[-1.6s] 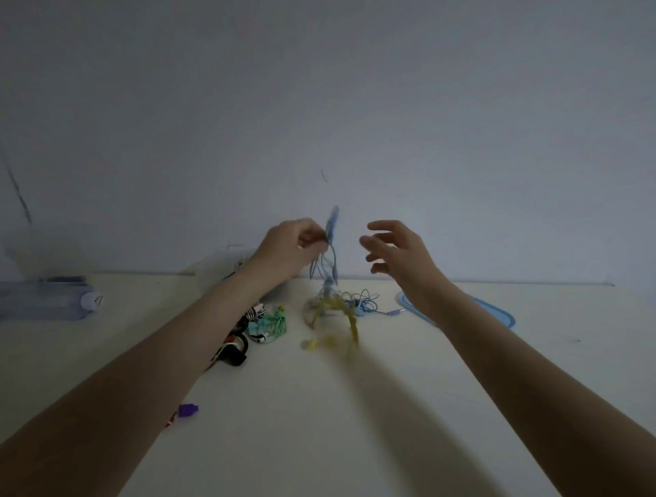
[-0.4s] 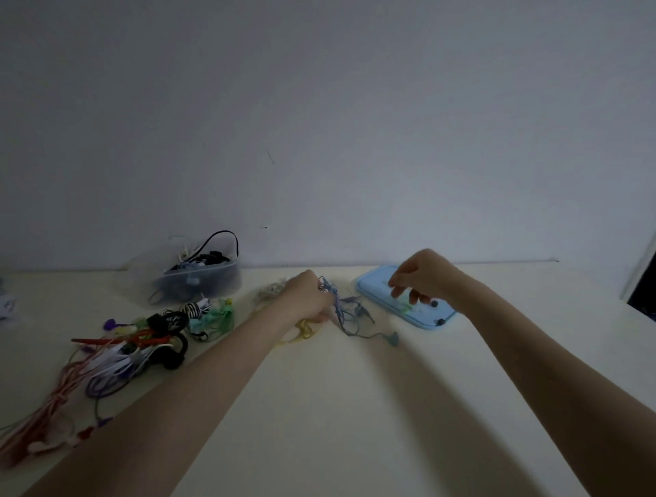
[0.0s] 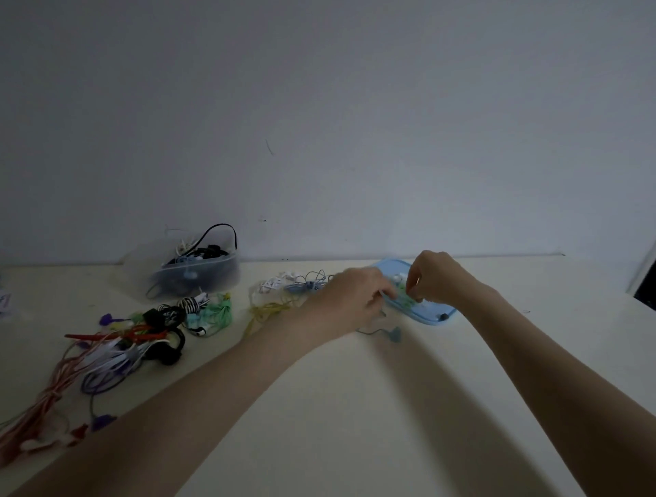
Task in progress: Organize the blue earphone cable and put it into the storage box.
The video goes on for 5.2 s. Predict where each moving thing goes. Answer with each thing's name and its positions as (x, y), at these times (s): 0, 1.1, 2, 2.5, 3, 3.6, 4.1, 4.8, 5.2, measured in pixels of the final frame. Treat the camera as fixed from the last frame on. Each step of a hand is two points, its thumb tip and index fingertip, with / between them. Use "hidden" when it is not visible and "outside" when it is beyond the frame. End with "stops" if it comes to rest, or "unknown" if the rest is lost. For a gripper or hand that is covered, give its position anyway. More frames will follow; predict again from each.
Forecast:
blue earphones: (377, 326) (358, 305) (345, 295) (346, 293) (347, 296) (350, 296) (354, 300) (356, 299) (362, 301)
left hand: (378, 295)/(392, 291) (367, 297)/(363, 289) (353, 295)/(357, 285) (355, 296)/(355, 285) (355, 297)/(354, 292) (358, 300)/(354, 295) (357, 301)/(354, 293) (358, 307)/(362, 297) (362, 301)/(367, 279)
right hand: (417, 289)/(412, 293) (408, 276)/(403, 276) (360, 294)/(361, 292) (362, 295)/(363, 288) (365, 293)/(359, 290) (367, 295)/(358, 293) (364, 290)/(357, 292) (365, 297)/(365, 298) (372, 287)/(370, 294)

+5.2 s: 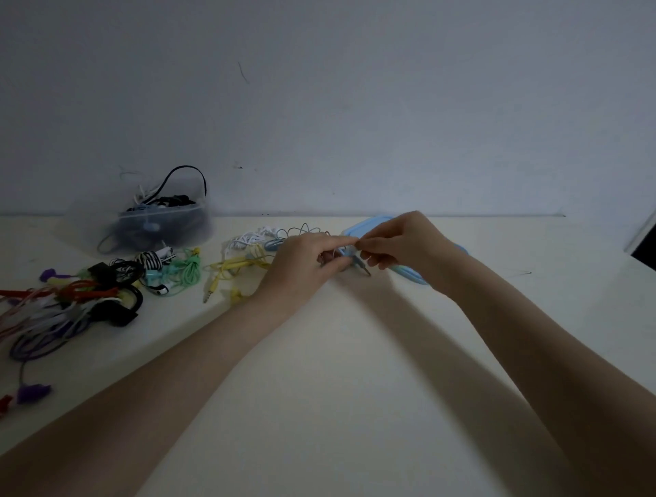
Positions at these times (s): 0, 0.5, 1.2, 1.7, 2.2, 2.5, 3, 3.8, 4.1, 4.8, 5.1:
blue earphones: (351, 258) (348, 265) (342, 252) (331, 255) (339, 257) (341, 255) (340, 256) (345, 268) (343, 256) stops
left hand: (350, 259)/(357, 234) (368, 273)/(354, 267) (339, 248)/(344, 233) (325, 234)/(326, 233) (336, 251)/(339, 239) (338, 256)/(336, 239) (341, 258)/(343, 238) (354, 273)/(348, 263) (344, 256)/(344, 238) (344, 255)/(341, 244) (342, 257)/(344, 245)
right hand: (363, 243)/(360, 251) (421, 249)/(422, 243) (366, 254)/(357, 255) (366, 249)/(351, 247) (364, 246)/(348, 235) (355, 249)/(334, 238) (357, 246)/(342, 242) (380, 236)/(365, 235) (365, 243)/(351, 245) (352, 246)/(345, 255) (352, 249)/(343, 253)

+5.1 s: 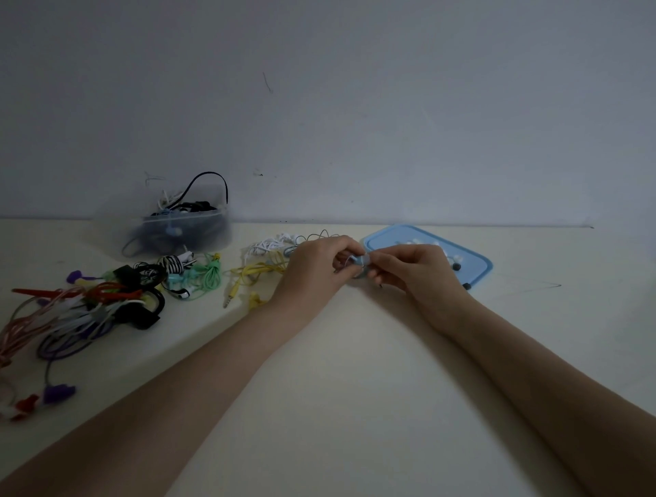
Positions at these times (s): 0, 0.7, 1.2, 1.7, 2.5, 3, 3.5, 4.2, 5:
blue earphones: (359, 263) (362, 260) (361, 260) (361, 262) (361, 262) (363, 283) (355, 278) (354, 272) (355, 195)
left hand: (363, 264)/(364, 253) (359, 264)/(362, 241) (363, 261)/(365, 242) (365, 261)/(360, 250) (361, 255)/(364, 229) (361, 292)/(376, 274) (355, 265)/(368, 250) (358, 265)/(351, 250) (366, 171)/(379, 149)
right hand: (373, 256)/(364, 261) (374, 253)/(368, 260) (381, 250)/(371, 260) (380, 253)/(371, 261) (380, 252)/(371, 260) (398, 236)/(390, 241) (381, 253)/(387, 254) (389, 252)/(383, 254) (372, 247)/(361, 238)

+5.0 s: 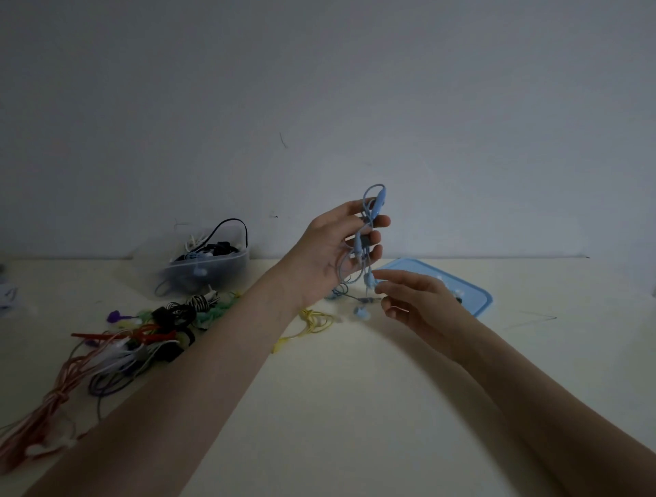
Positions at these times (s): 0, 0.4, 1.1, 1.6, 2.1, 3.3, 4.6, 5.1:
blue earphones: (363, 246) (364, 257) (358, 300) (344, 308) (350, 311) (353, 310) (340, 304) (341, 298)
left hand: (371, 225)/(383, 207) (367, 237)/(383, 225) (371, 306)/(389, 284) (357, 304)/(362, 291) (362, 310)/(366, 301) (361, 306)/(366, 298) (348, 280)/(359, 270) (356, 263)/(370, 258)
right hand: (379, 288)/(369, 279) (381, 296)/(369, 296) (383, 295)/(377, 299) (385, 285)/(382, 286) (372, 301)/(368, 298) (373, 300)/(366, 302) (384, 287)/(373, 286) (354, 296)/(348, 285)

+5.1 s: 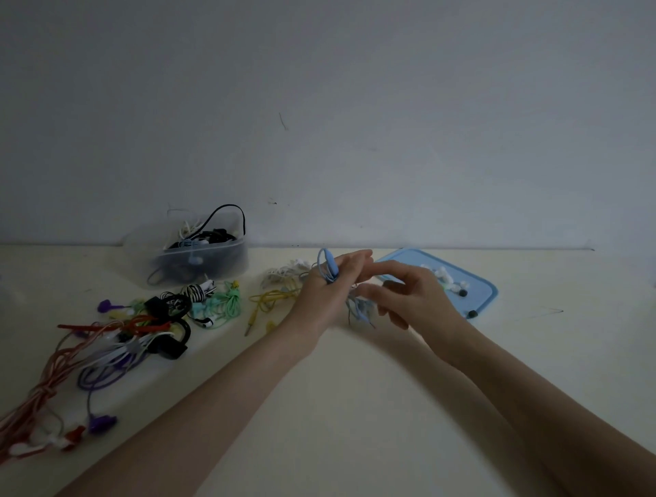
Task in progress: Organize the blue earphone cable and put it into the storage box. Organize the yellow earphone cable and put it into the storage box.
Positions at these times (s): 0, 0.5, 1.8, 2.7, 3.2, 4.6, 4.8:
blue earphones: (345, 290) (400, 275) (246, 190) (224, 230) stops
yellow earphones: (271, 302) (271, 302) (271, 302) (271, 302) (262, 316) (375, 324) (375, 322)
left hand: (361, 253)/(376, 248) (374, 270)/(378, 253) (222, 204)/(223, 190) (214, 196)/(232, 193) (300, 284)/(304, 281) (385, 307)/(400, 303) (386, 311)/(399, 309)
right hand: (358, 287)/(352, 276) (394, 267)/(397, 284) (255, 186)/(259, 182) (285, 219)/(285, 217) (298, 307)/(313, 312) (433, 255)/(422, 258) (439, 260)/(422, 263)

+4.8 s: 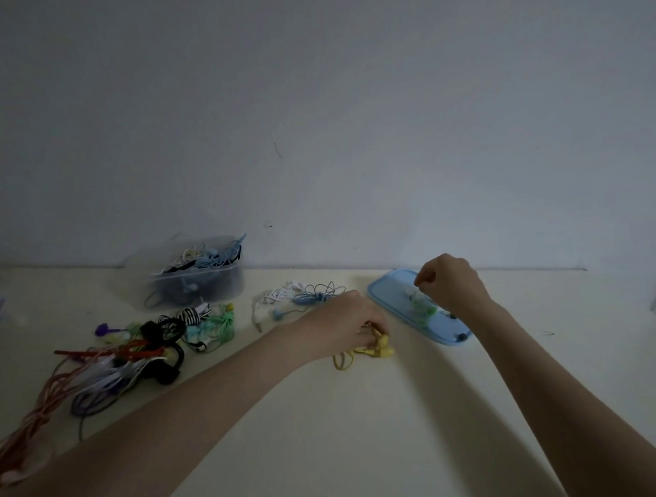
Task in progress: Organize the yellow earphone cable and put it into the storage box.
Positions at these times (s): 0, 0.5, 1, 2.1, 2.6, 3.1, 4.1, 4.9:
yellow earphones: (362, 349) (358, 347) stops
left hand: (378, 335)/(391, 332) (372, 326)/(385, 313) (379, 315)/(390, 316) (370, 295)/(368, 286) (367, 295)/(365, 287) (372, 295)/(366, 288) (374, 294)/(369, 289) (368, 291)/(364, 285)
right hand: (431, 283)/(415, 285) (408, 281)/(400, 281) (410, 292)/(412, 288) (374, 287)/(369, 285) (377, 291)/(376, 286) (378, 288)/(371, 283) (410, 283)/(401, 286) (378, 283)/(371, 282)

